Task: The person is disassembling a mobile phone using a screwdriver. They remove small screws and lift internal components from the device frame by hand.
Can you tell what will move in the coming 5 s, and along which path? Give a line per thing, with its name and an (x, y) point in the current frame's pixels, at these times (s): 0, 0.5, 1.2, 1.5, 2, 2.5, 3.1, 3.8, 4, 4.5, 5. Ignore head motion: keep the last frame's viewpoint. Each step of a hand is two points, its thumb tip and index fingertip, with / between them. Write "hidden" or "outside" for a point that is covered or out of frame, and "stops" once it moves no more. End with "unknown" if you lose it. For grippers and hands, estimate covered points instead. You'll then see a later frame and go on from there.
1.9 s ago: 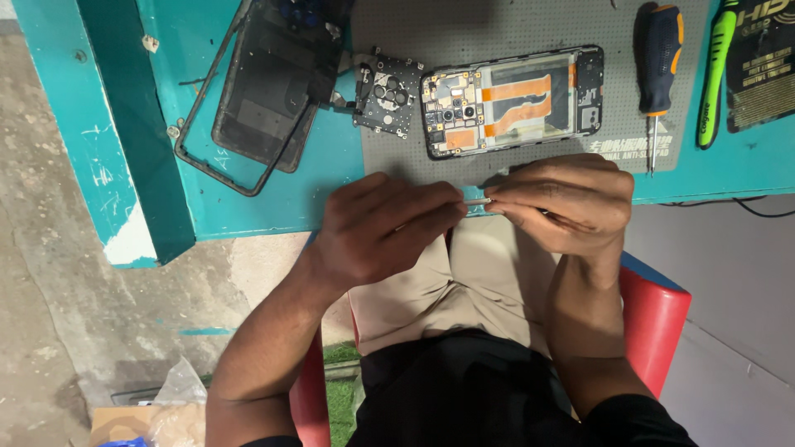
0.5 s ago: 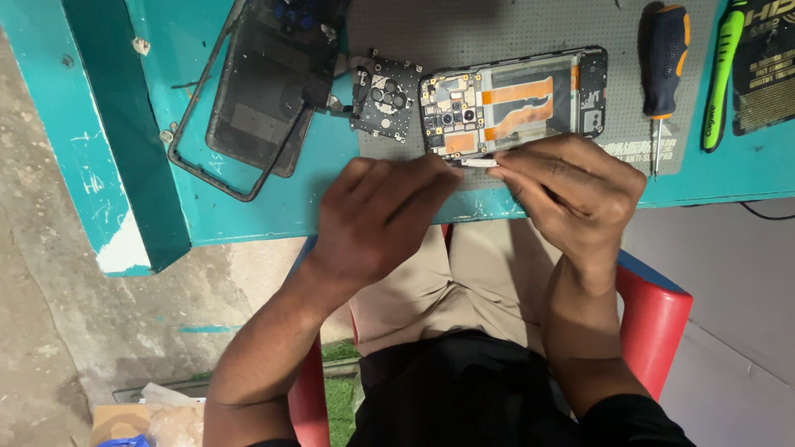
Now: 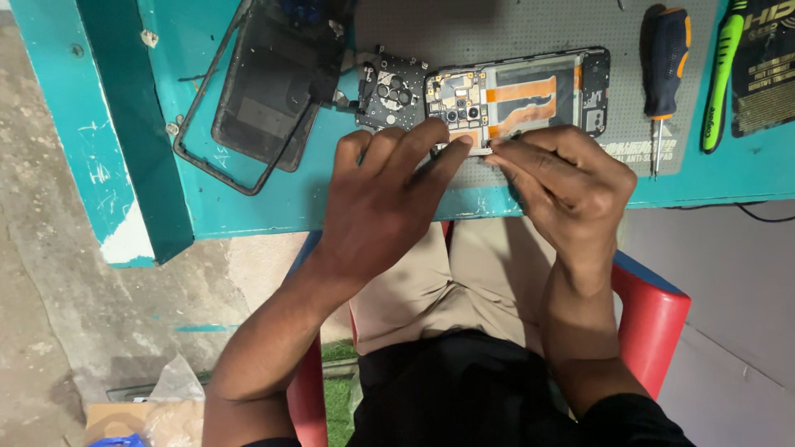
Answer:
small thin silver metal strip: (477, 151) (480, 162) (479, 172) (480, 173) (480, 174) (479, 174) (478, 173) (477, 173) (477, 173) (477, 172) (483, 148)
left hand: (436, 171)/(464, 139) (456, 177)/(456, 160) (463, 183)/(458, 166) (463, 185)/(455, 164) (464, 185)/(457, 165) (464, 186)/(457, 166) (463, 186)/(456, 163) (464, 187)/(457, 165) (462, 186)/(458, 164) (445, 184)/(455, 164) (444, 165)/(445, 146)
right hand: (493, 158)/(501, 137) (492, 164)/(499, 147) (491, 170)/(498, 154) (493, 171)/(499, 155) (493, 172)/(499, 159) (493, 171)/(499, 158) (492, 169)/(497, 156) (493, 171)/(499, 158) (492, 171)/(498, 158) (491, 172)/(500, 153) (504, 149)/(510, 133)

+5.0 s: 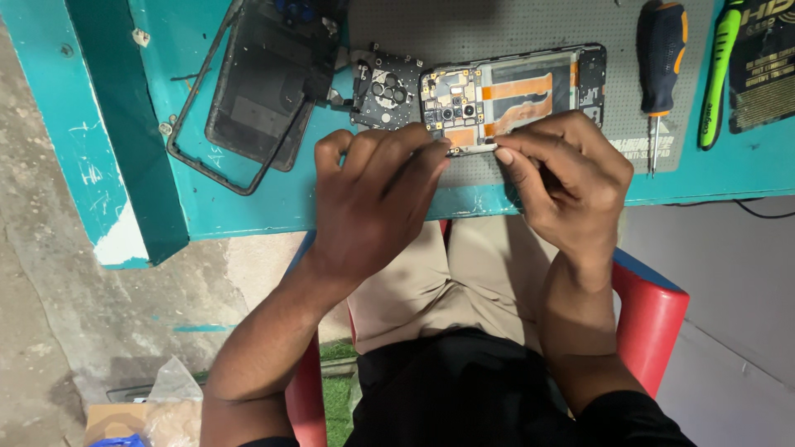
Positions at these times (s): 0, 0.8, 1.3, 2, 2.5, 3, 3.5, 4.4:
small thin silver metal strip: (479, 148) (473, 151) (471, 152) (470, 153) stops
left hand: (440, 166)/(440, 146) (451, 168)/(453, 130) (454, 171)/(454, 140) (456, 177)/(452, 139) (454, 171)/(450, 128) (453, 173)/(450, 128) (456, 172)/(450, 130) (448, 171)/(452, 130)
right hand: (501, 149)/(507, 132) (493, 153)/(497, 134) (490, 153)/(494, 136) (489, 154)/(493, 132) (486, 158)/(483, 144) (487, 158)/(481, 147) (486, 156)/(481, 145) (479, 161)/(482, 147)

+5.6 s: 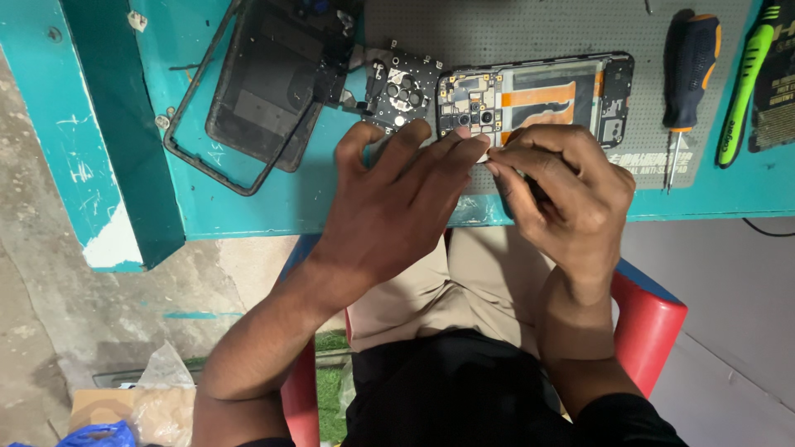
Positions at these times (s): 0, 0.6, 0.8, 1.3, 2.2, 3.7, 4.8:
small thin silver metal strip: (482, 158) (479, 160) (482, 158) (508, 152) (484, 158) stops
left hand: (453, 172)/(471, 141) (421, 169)/(461, 125) (416, 171)/(460, 125) (419, 171)/(460, 129) (441, 178)/(465, 152) (441, 181)/(461, 158) (443, 183)/(461, 162)
right hand: (492, 161)/(504, 151) (491, 160)/(504, 154) (488, 160)/(502, 154) (525, 148)/(540, 146) (494, 157)/(500, 150) (488, 169)/(509, 135) (493, 167)/(512, 141)

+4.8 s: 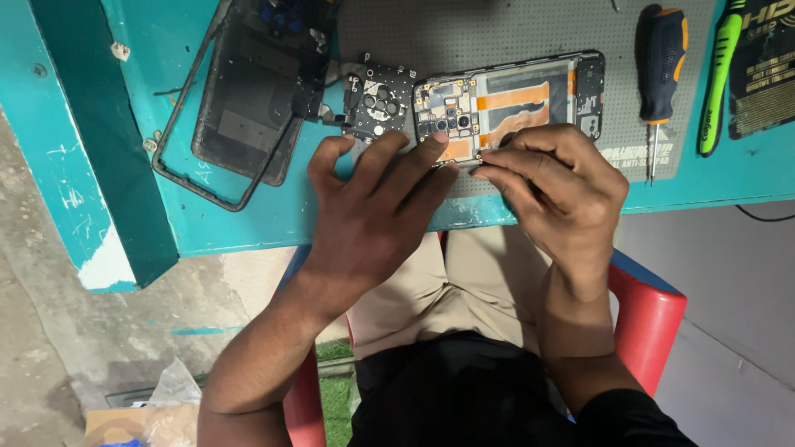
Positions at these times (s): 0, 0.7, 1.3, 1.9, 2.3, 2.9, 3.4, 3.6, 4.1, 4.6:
left hand: (429, 190)/(445, 169) (429, 191)/(443, 165) (430, 190)/(447, 167) (429, 188)/(446, 167) (428, 190)/(447, 168) (434, 186)/(442, 168) (434, 182)/(441, 161) (440, 172)/(442, 152) (442, 179)/(433, 133) (443, 184)/(411, 109)
right hand: (479, 172)/(495, 146) (480, 166)/(492, 150) (480, 162)/(491, 144) (477, 163)/(488, 148) (478, 162)/(486, 150) (472, 164)/(484, 155) (471, 168)/(488, 164) (471, 170)/(488, 167) (481, 161)/(492, 155) (488, 156)/(502, 152)

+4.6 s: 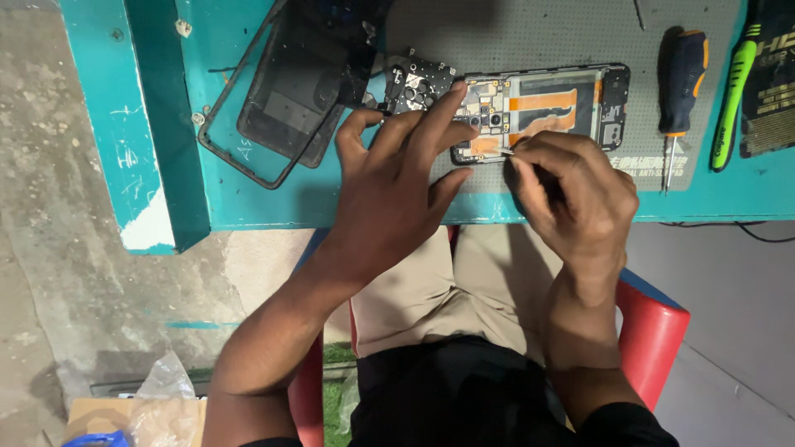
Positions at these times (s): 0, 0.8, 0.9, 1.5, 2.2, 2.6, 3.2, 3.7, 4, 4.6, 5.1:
small thin silver metal strip: (506, 151) (502, 153) (500, 157) (497, 158) (501, 155) (502, 149) (496, 151) (492, 151) (494, 150) (584, 133) (565, 150)
left hand: (471, 176)/(456, 98) (464, 169)/(479, 141) (467, 169)/(477, 149) (454, 172)/(468, 157) (448, 165)/(465, 149) (453, 165)/(474, 141) (456, 168)/(476, 143) (454, 166)/(475, 145) (457, 171)/(480, 148) (455, 173)/(473, 152) (463, 176)/(473, 157)
right hand: (514, 153)/(529, 148) (521, 155)/(530, 152) (520, 159)/(528, 155) (521, 158)/(525, 157) (529, 155)/(536, 154) (524, 153)/(530, 152) (518, 156)/(516, 147) (511, 155)/(511, 142) (519, 153)/(514, 141) (582, 139)/(599, 108) (583, 149)/(583, 140)

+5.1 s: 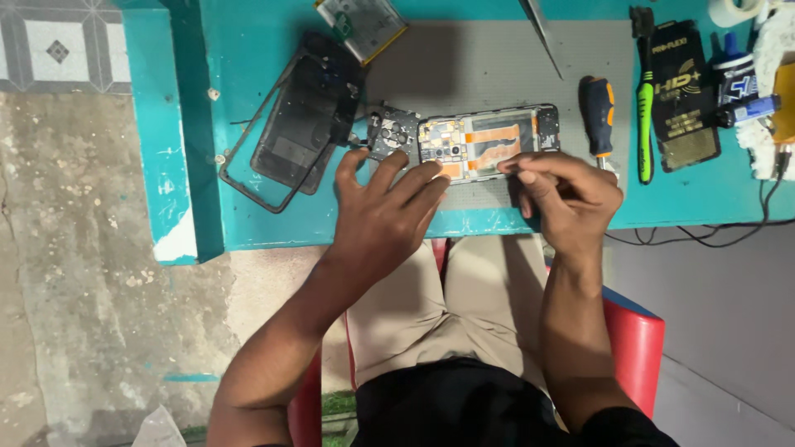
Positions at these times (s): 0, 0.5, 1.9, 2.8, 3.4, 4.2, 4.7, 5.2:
small thin silver metal strip: (514, 170) (558, 150) (525, 156) (505, 164) (501, 164) (467, 157) stops
right hand: (527, 168)/(526, 162) (567, 153)/(564, 144) (528, 161)/(535, 150) (499, 178)/(508, 150) (494, 181)/(505, 153) (463, 181)/(474, 135) (465, 181)/(474, 152) (463, 178)/(471, 152)

